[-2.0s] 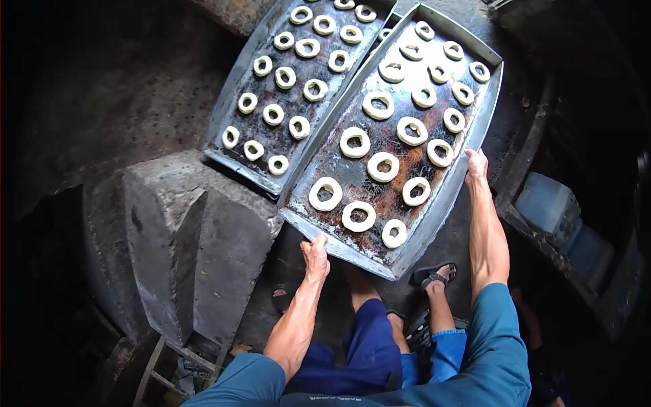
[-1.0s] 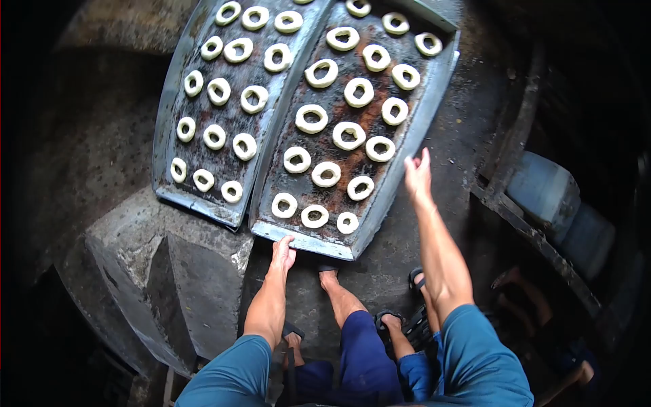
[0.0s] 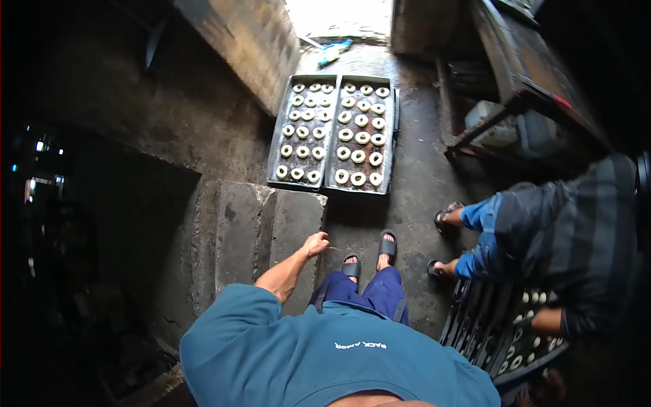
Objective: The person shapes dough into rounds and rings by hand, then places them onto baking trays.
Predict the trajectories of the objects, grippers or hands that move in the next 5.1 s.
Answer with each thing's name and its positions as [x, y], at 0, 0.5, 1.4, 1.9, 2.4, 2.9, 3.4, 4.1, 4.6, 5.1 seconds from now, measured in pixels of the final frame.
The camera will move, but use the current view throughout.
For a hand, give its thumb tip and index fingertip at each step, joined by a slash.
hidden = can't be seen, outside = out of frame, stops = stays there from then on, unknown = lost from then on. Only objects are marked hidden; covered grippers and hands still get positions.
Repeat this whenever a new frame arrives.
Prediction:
dough piece: hidden [569, 342] [569, 342] [563, 350] outside outside outside [576, 346] [570, 341] [570, 341]
left hand: [327, 243]/[327, 235] [376, 293]/[365, 289] [448, 338]/[441, 332] [446, 390]/[447, 381] outside outside outside [457, 382]/[455, 371] [442, 393]/[431, 391] [482, 406]/[484, 400]
right hand: [413, 325]/[414, 324] [405, 388]/[404, 387] [545, 380]/[544, 376] [563, 351]/[564, 352] outside outside outside [585, 346]/[576, 348] [546, 385]/[545, 383] [503, 399]/[504, 399]

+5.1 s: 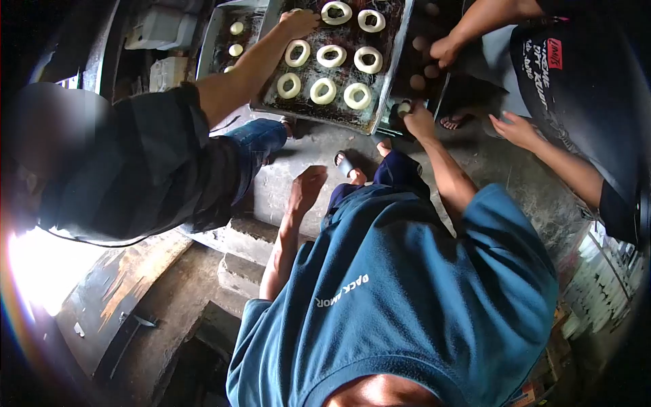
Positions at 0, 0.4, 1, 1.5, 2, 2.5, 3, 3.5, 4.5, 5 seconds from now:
dough piece: [405, 107] [346, 176] [305, 225] [341, 206] [400, 110] stops
dough piece: [417, 81] [417, 81] [417, 81] [417, 81] [417, 81] [417, 81] [387, 161] [319, 223] [407, 115] [411, 81]
left hand: [324, 175]/[324, 169] [352, 154]/[350, 128] [308, 209]/[309, 194] [318, 179]/[326, 180] [293, 202]/[294, 197] [316, 207]/[315, 202] [371, 150]/[369, 133] [334, 188]/[327, 157] [355, 177]/[355, 161] [313, 229]/[311, 226]
right hand: [403, 111]/[410, 107] [359, 157]/[359, 136] [321, 166]/[316, 164] [364, 191]/[368, 193] [409, 94]/[411, 101] [420, 84]/[423, 83] [396, 137]/[396, 124] [336, 177]/[336, 160] [403, 102]/[408, 110] [416, 71]/[418, 74]

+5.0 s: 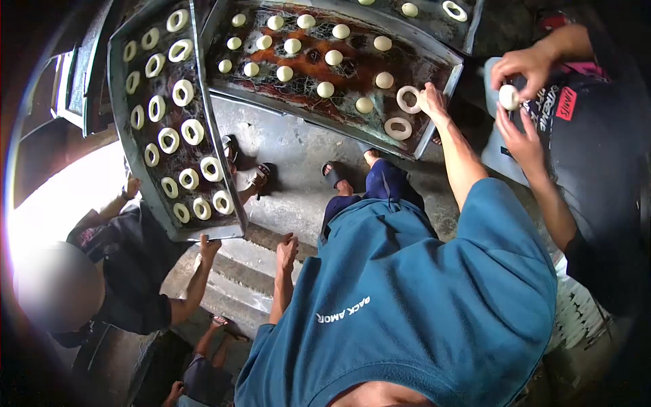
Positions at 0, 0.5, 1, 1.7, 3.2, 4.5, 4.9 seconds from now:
dough piece: [364, 105] [364, 105] [362, 105] [295, 196] [362, 109] stops
dough piece: [384, 80] [384, 80] [384, 80] [384, 80] [384, 80] [299, 189] [274, 214]
left hand: [295, 237]/[293, 233] [304, 207]/[301, 198] [305, 217]/[301, 207] [298, 214]/[286, 187] [276, 227]/[267, 222] [273, 209]/[270, 205] [255, 253]/[247, 247]
right hand: [416, 89]/[417, 91] [392, 112]/[390, 108] [364, 105]/[371, 104] [289, 203]/[288, 185] [371, 96]/[371, 101] [298, 190]/[302, 180] [274, 218]/[275, 207]

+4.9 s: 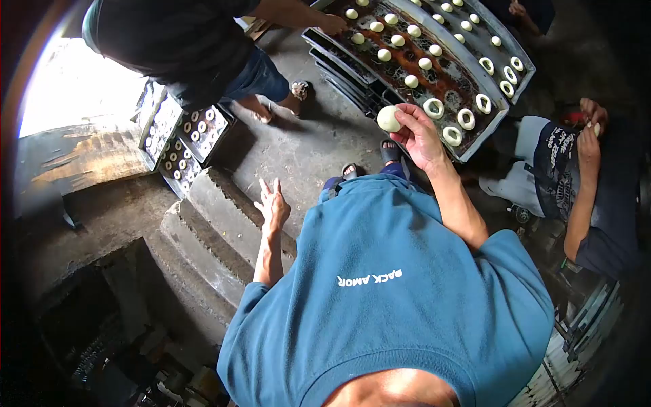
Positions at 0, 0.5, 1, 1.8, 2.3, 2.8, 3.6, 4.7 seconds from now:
dough piece: [390, 118] [381, 118] [408, 120] [445, 98] [450, 93] stops
dough piece: [411, 81] [411, 81] [411, 81] [411, 81] [411, 81] [407, 80] [413, 107] [412, 75]
left hand: [283, 192]/[277, 181] [373, 122]/[373, 103] [407, 119]/[410, 95] [423, 107]/[419, 103] [348, 165]/[343, 165] [361, 140]/[357, 136] [412, 109]/[410, 82] [340, 147]/[335, 144]
right hand: [403, 112]/[400, 109] [386, 124]/[384, 109] [419, 121]/[422, 109] [457, 90]/[457, 99] [465, 88]/[464, 93] [410, 78]/[415, 77] [423, 114]/[430, 103] [420, 62]/[414, 73]

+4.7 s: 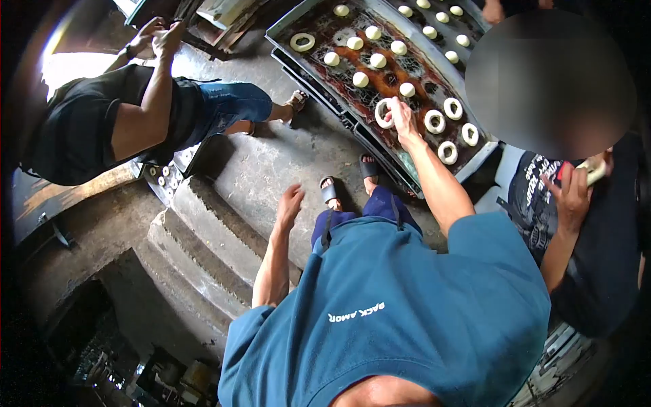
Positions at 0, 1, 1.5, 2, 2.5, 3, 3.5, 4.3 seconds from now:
dough piece: [407, 90] [366, 140] [356, 173] [356, 209] [389, 117] [409, 91] stops
dough piece: [360, 79] [360, 79] [360, 79] [360, 79] [360, 79] [360, 79] [363, 81] [364, 173]
left hand: [304, 192]/[301, 186] [356, 147]/[355, 138] [348, 201]/[351, 168] [335, 226]/[341, 222] [336, 175]/[336, 166] [324, 161]/[321, 158] [364, 81]/[359, 75] [358, 185]/[362, 154]
right hand: [397, 99]/[389, 110] [379, 139]/[379, 130] [365, 187]/[375, 176] [365, 216]/[361, 217] [400, 113]/[405, 121] [426, 84]/[422, 88] [411, 152]/[409, 148] [375, 173]/[378, 160]

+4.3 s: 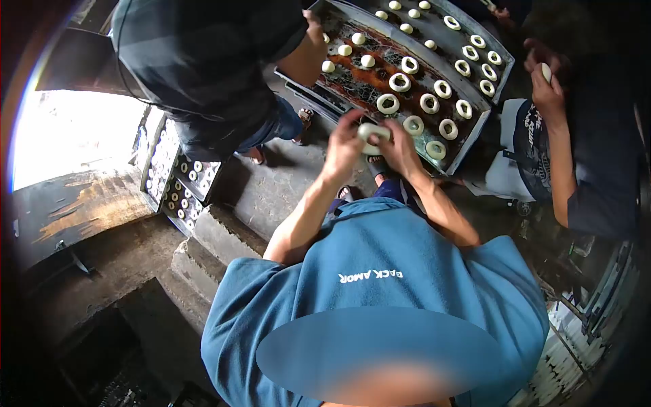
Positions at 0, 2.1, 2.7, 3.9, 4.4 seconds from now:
dough piece: [373, 137] [357, 85] stops
dough piece: [367, 61] hidden [389, 135] [385, 100] [370, 68]
left hand: [370, 142]/[368, 118] [336, 159]/[332, 158] [392, 140]/[388, 122] [347, 163]/[343, 155] [331, 227]/[329, 229]
right hand: [383, 135]/[382, 124] [365, 74]/[370, 70] [393, 137]/[394, 123] [386, 94]/[394, 104] [380, 57]/[382, 65]

